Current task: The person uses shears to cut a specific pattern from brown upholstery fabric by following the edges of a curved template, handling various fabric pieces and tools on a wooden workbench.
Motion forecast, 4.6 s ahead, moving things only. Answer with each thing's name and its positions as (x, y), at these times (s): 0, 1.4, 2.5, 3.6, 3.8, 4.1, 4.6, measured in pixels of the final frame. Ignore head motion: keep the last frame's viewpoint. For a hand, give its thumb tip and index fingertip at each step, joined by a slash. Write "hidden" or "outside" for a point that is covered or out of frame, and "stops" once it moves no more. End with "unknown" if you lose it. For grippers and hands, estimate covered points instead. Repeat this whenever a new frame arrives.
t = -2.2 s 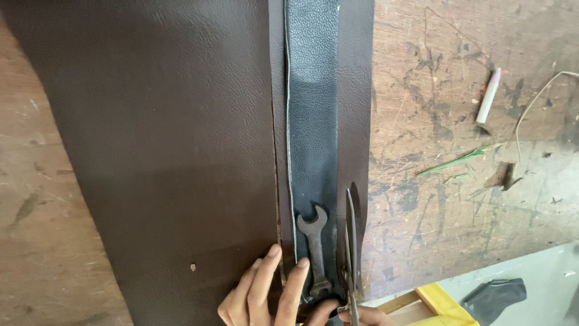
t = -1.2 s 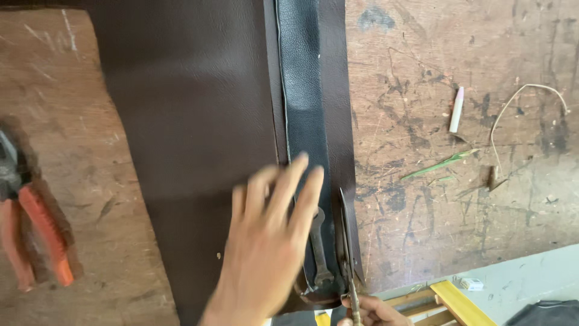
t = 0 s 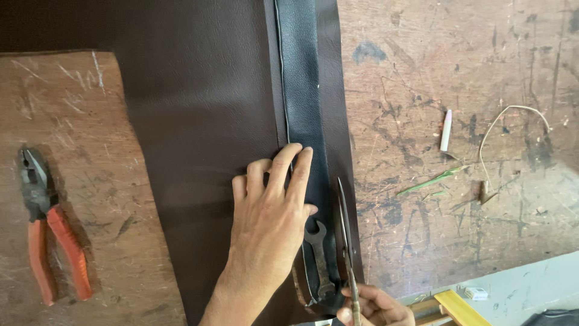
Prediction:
large metal shears: (349, 260) (342, 228) (321, 215) (324, 205) stops
left hand: (316, 211)/(305, 154) (314, 215)/(303, 157) (298, 155)/(295, 97) (269, 133)/(266, 68) (267, 133)/(266, 70) (267, 128)/(267, 70) (262, 121)/(267, 74)
right hand: (345, 306)/(350, 289) (335, 267)/(338, 254) (314, 255)/(318, 244) (315, 244)/(322, 226) (314, 242)/(320, 225) (314, 244)/(321, 229) (313, 245)/(321, 231)

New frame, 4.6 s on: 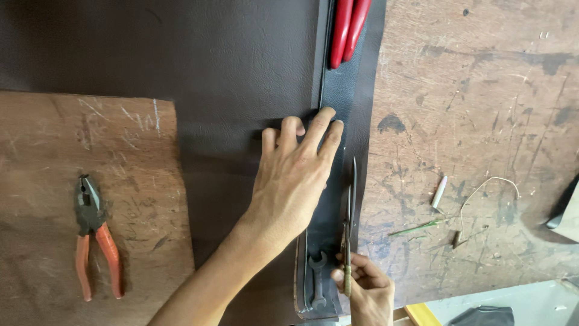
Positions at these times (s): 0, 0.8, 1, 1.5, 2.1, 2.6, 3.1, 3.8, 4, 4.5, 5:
large metal shears: (348, 232) (349, 229) (350, 219) (350, 208) (344, 202) (343, 188) (340, 181) (339, 168) (339, 159) (341, 144) (341, 145)
left hand: (318, 165)/(334, 123) (321, 178)/(332, 129) (318, 183)/(331, 128) (316, 188)/(329, 127) (315, 194)/(325, 129) (315, 196)/(324, 128) (314, 203)/(323, 136) (310, 205)/(324, 134) stops
right hand: (333, 273)/(340, 258) (335, 269)/(341, 255) (336, 260)/(342, 248) (338, 250)/(343, 237) (334, 241)/(337, 231) (332, 227)/(336, 219) (328, 218)/(331, 211) (326, 207)/(329, 198) (326, 199)/(329, 191) (330, 184)/(331, 178) (329, 184)/(330, 178)

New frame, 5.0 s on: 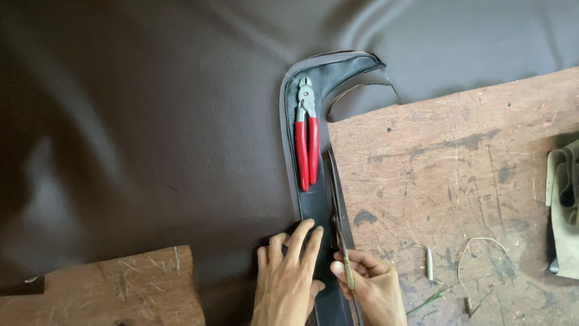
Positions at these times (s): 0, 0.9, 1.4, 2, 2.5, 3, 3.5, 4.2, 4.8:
large metal shears: (338, 226) (336, 214) (337, 206) (337, 202) (338, 199) (336, 191) (335, 191) (334, 184) (334, 187)
left hand: (320, 291)/(320, 226) (321, 293)/(320, 227) (323, 294)/(321, 230) (323, 293)/(321, 230) (321, 293)/(321, 230) (320, 296)/(322, 232) (320, 294)/(322, 235) (318, 296)/(320, 238) (317, 301)/(319, 240)
right hand: (335, 264)/(335, 256) (333, 251)/(333, 244) (335, 245)/(333, 239) (336, 240)/(335, 232) (336, 238)/(336, 231) (334, 231)/(333, 224) (333, 232)/(331, 226) (331, 223)/(329, 218) (333, 226)/(331, 221)

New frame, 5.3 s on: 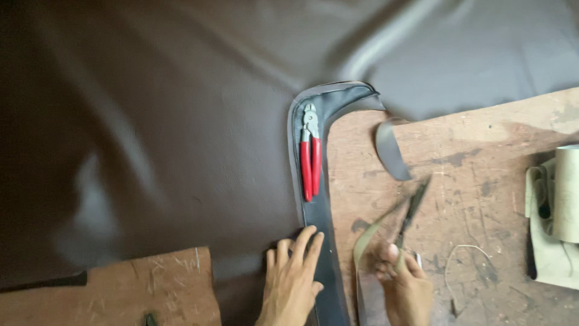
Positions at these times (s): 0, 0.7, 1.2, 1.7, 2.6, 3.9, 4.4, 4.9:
large metal shears: (404, 231) (470, 250) (486, 225) (521, 255) stops
red-handled pliers: (310, 150) (310, 150) (310, 150) (310, 150) (309, 142) (449, 240) stops
curved black leather template: (318, 214) (318, 214) (318, 214) (318, 214) (318, 214) (313, 211) (378, 320) outside
white marking crayon: (418, 260) (418, 260) (418, 260) (434, 260) (444, 227) (453, 241) (451, 281) (439, 294)
thin brown fabric offcut with wide end: (391, 150) (430, 196) (406, 267) hidden hidden hidden hidden hidden
left hand: (320, 290)/(320, 231) (384, 296)/(381, 273) outside outside (315, 174)/(303, 180) (316, 258)/(296, 255) outside outside
right hand: (392, 253)/(388, 249) (462, 280)/(466, 273) (462, 244)/(473, 235) (445, 251)/(435, 248) (445, 231)/(441, 220) (455, 246)/(447, 233) (451, 287)/(440, 276) (436, 296)/(426, 290)

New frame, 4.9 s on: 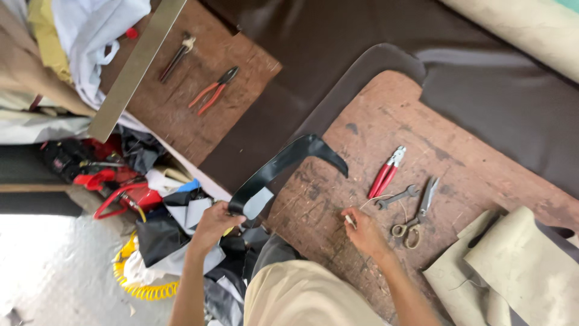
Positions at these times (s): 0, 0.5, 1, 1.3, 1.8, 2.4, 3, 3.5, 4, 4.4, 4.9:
curved black leather template: (276, 166) (225, 211) hidden hidden hidden hidden hidden hidden hidden hidden hidden
white marking crayon: (349, 220) (339, 215) (345, 162) (343, 140) (346, 111) (340, 99) (348, 99) (351, 96) (351, 97) (355, 99) (346, 104)
left hand: (243, 218)/(238, 213) (183, 244)/(177, 235) (299, 123)/(303, 106) (330, 104)/(346, 82) (324, 112)/(345, 82) (324, 107)/(343, 78) stops
right hand: (346, 220)/(345, 212) (340, 213)/(341, 208) (344, 157)/(345, 153) (338, 125)/(340, 126) (339, 91)/(340, 89) (336, 79)/(333, 72) (340, 81)/(338, 77) (341, 77)/(341, 74) (341, 77)/(341, 74) (345, 80)/(345, 77) (334, 85)/(336, 81)

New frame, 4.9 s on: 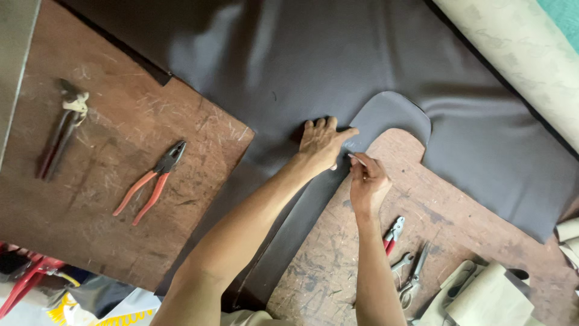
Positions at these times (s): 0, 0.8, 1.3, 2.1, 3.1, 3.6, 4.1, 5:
white marking crayon: (354, 158) (351, 167) (327, 245) (320, 246) (320, 250) (317, 248) (328, 305) outside
curved brown fabric piece: (315, 199) (315, 199) (315, 199) (315, 199) (315, 199) (297, 198) (308, 225) (346, 262)
left hand: (333, 167)/(355, 129) (332, 164)/(355, 127) (292, 233)/(303, 211) outside/(285, 285) (262, 311)/(260, 293) (254, 307)/(241, 287) outside/(276, 306) (337, 291)/(344, 282)
right hand: (355, 160)/(356, 154) (355, 169)/(356, 164) (328, 248)/(328, 242) (323, 251)/(320, 241) (324, 254)/(320, 246) (321, 251)/(315, 244) (306, 318)/(308, 305) outside

